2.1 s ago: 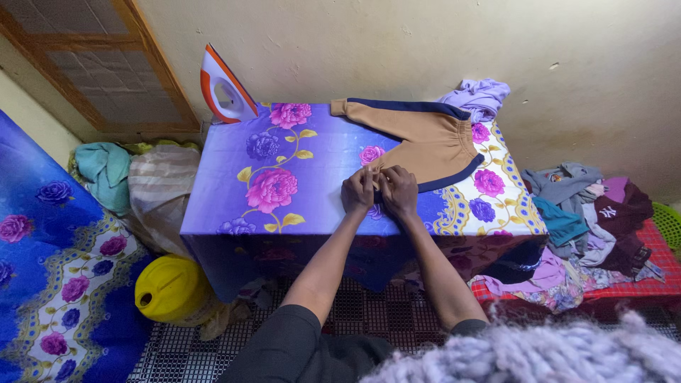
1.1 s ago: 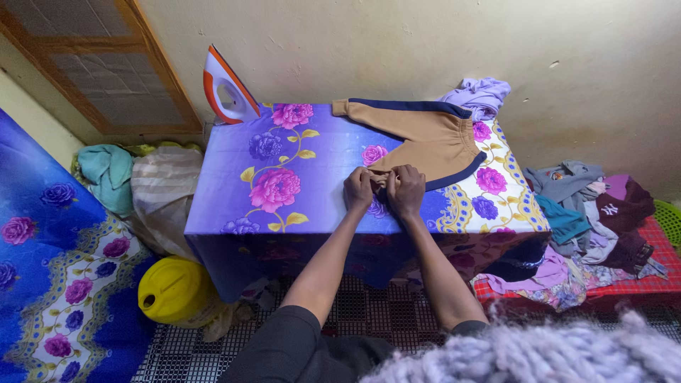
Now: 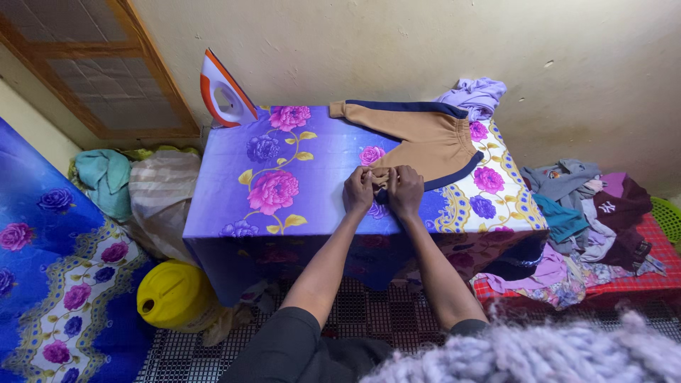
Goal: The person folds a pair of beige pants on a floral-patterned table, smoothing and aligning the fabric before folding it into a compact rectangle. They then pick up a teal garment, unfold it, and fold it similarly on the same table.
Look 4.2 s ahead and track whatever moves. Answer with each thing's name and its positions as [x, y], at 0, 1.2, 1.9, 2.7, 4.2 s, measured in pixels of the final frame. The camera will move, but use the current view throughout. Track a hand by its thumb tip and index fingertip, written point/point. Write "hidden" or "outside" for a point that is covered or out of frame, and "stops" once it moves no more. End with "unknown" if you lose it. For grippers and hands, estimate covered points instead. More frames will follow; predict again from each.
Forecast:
beige pants with navy side stripes: [422, 144] [422, 164] [432, 189] stops
left hand: [369, 171]/[369, 172] [346, 173]/[337, 170] [339, 158]/[323, 152] [366, 157]/[369, 141] [362, 160]/[365, 151]
right hand: [393, 169]/[394, 173] [401, 201]/[402, 202] [398, 174]/[406, 177] [371, 145]/[371, 148] [377, 145]/[375, 152]

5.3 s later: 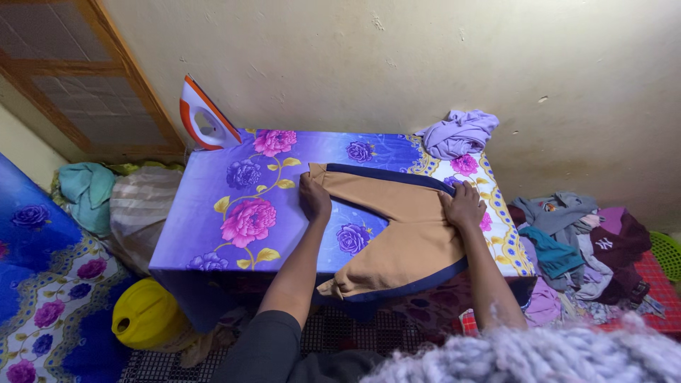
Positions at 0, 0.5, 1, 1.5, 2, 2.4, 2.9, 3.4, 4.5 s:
beige pants with navy side stripes: [410, 227] [395, 215] [412, 165] [446, 132] [393, 184] [379, 187] [367, 174] [380, 176] [369, 172]
left hand: [314, 180]/[310, 175] [402, 157]/[395, 132] [380, 102]/[367, 109] [401, 54]/[388, 66] [355, 118]/[350, 117] [343, 135]/[341, 132] [359, 184]/[346, 163] [376, 179]/[359, 160] [346, 172]/[332, 152]
right hand: [441, 192]/[458, 182] [397, 152]/[404, 141] [460, 129]/[460, 126] [523, 95]/[521, 90] [443, 140]/[446, 134] [421, 145]/[425, 143] [377, 181]/[387, 165] [389, 179]/[407, 163] [384, 155]/[395, 140]

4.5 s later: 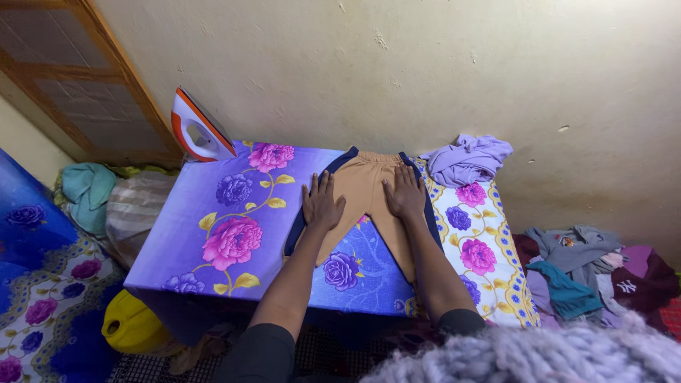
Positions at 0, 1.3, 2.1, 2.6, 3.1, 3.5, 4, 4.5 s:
beige pants with navy side stripes: [368, 199] [372, 196] [365, 196] [369, 199] [372, 211] [367, 218] [369, 216] [365, 221]
left hand: [343, 198]/[330, 175] [364, 176]/[348, 156] [338, 214]/[321, 187] [343, 228]/[333, 202] [336, 243]/[325, 217] [332, 250]/[320, 223] [333, 249]/[320, 222] [328, 254]/[314, 229]
right hand: [385, 182]/[399, 165] [387, 181]/[398, 163] [385, 179]/[396, 162] [388, 204]/[410, 190] [402, 243]/[429, 230] [402, 249]/[429, 234] [405, 251]/[437, 241] [421, 243]/[437, 242]

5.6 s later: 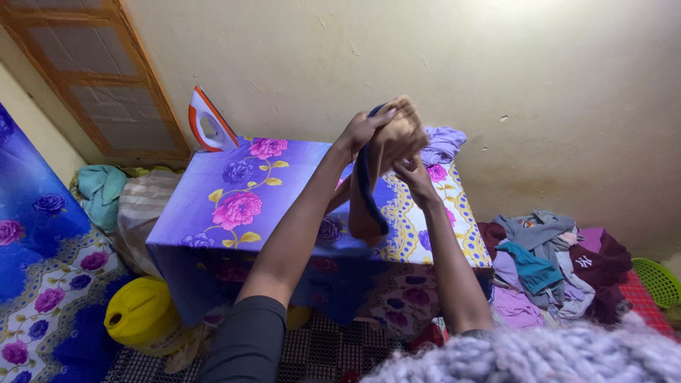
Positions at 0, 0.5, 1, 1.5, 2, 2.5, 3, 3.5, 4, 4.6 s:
beige pants with navy side stripes: [378, 165] [442, 165] [372, 163] [345, 187] [347, 194] [355, 196] [358, 199] [359, 196] [349, 196] [349, 195]
left hand: [392, 112]/[398, 120] [406, 107]/[410, 118] [328, 141]/[319, 146] [295, 196]/[283, 198] [298, 204]/[288, 193] [300, 206]/[300, 201] [294, 198]/[292, 201] [327, 192]/[313, 175] [325, 190]/[314, 169] [325, 189]/[313, 168]
right hand: [395, 164]/[397, 154] [502, 131]/[497, 134] [402, 124]/[408, 113] [363, 204]/[370, 190] [393, 205]/[402, 214] [318, 205]/[323, 192] [331, 189]/[347, 173] [332, 189]/[344, 172] [378, 175]/[394, 162] [380, 174]/[397, 163]

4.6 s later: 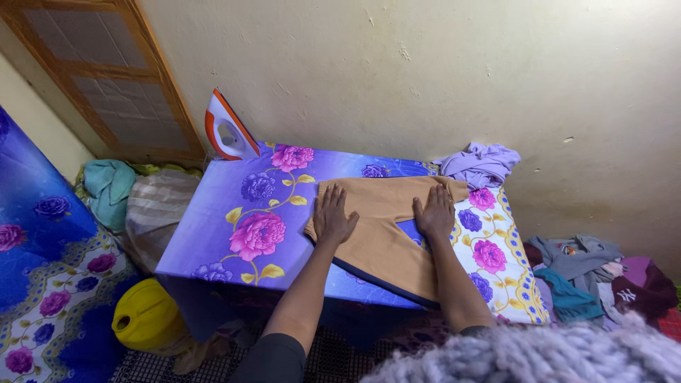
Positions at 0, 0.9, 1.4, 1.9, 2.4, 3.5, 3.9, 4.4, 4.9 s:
beige pants with navy side stripes: [381, 220] [381, 220] [382, 219] [384, 220] [380, 219] [377, 216] [376, 203] [377, 192] [379, 192]
left hand: [355, 214]/[342, 188] [356, 214]/[341, 188] [354, 213]/[340, 188] [406, 218]/[389, 193] [336, 194]/[316, 177] [329, 186]/[319, 184] [325, 175]/[316, 176] [325, 169]/[315, 166] [323, 170]/[307, 156]
right hand: [417, 199]/[436, 186] [378, 195]/[394, 179] [416, 191]/[435, 178] [417, 191]/[436, 178] [418, 191]/[435, 178] [427, 188]/[438, 189] [421, 172]/[425, 175] [424, 171]/[427, 168] [330, 204]/[343, 184]

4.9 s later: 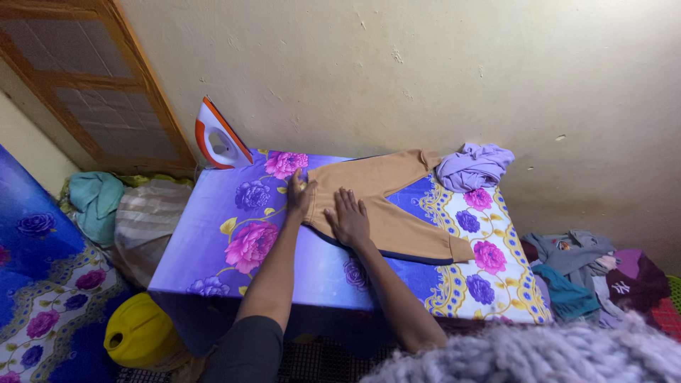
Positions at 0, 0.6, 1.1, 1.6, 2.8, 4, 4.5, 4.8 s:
beige pants with navy side stripes: [375, 199] [375, 203] [370, 203] [371, 205] [374, 215] [402, 243] [617, 299] outside
left hand: [317, 179]/[300, 165] [319, 220]/[321, 203] [315, 218]/[317, 203] [314, 224]/[311, 211] [318, 241]/[308, 241] [384, 234]/[372, 226] outside/[676, 248] outside
right hand: [325, 213]/[337, 192] [365, 218]/[386, 200] [441, 237]/[453, 236] [444, 236]/[455, 237] [429, 241]/[434, 243] [472, 283]/[473, 271] [671, 261]/[674, 245] outside

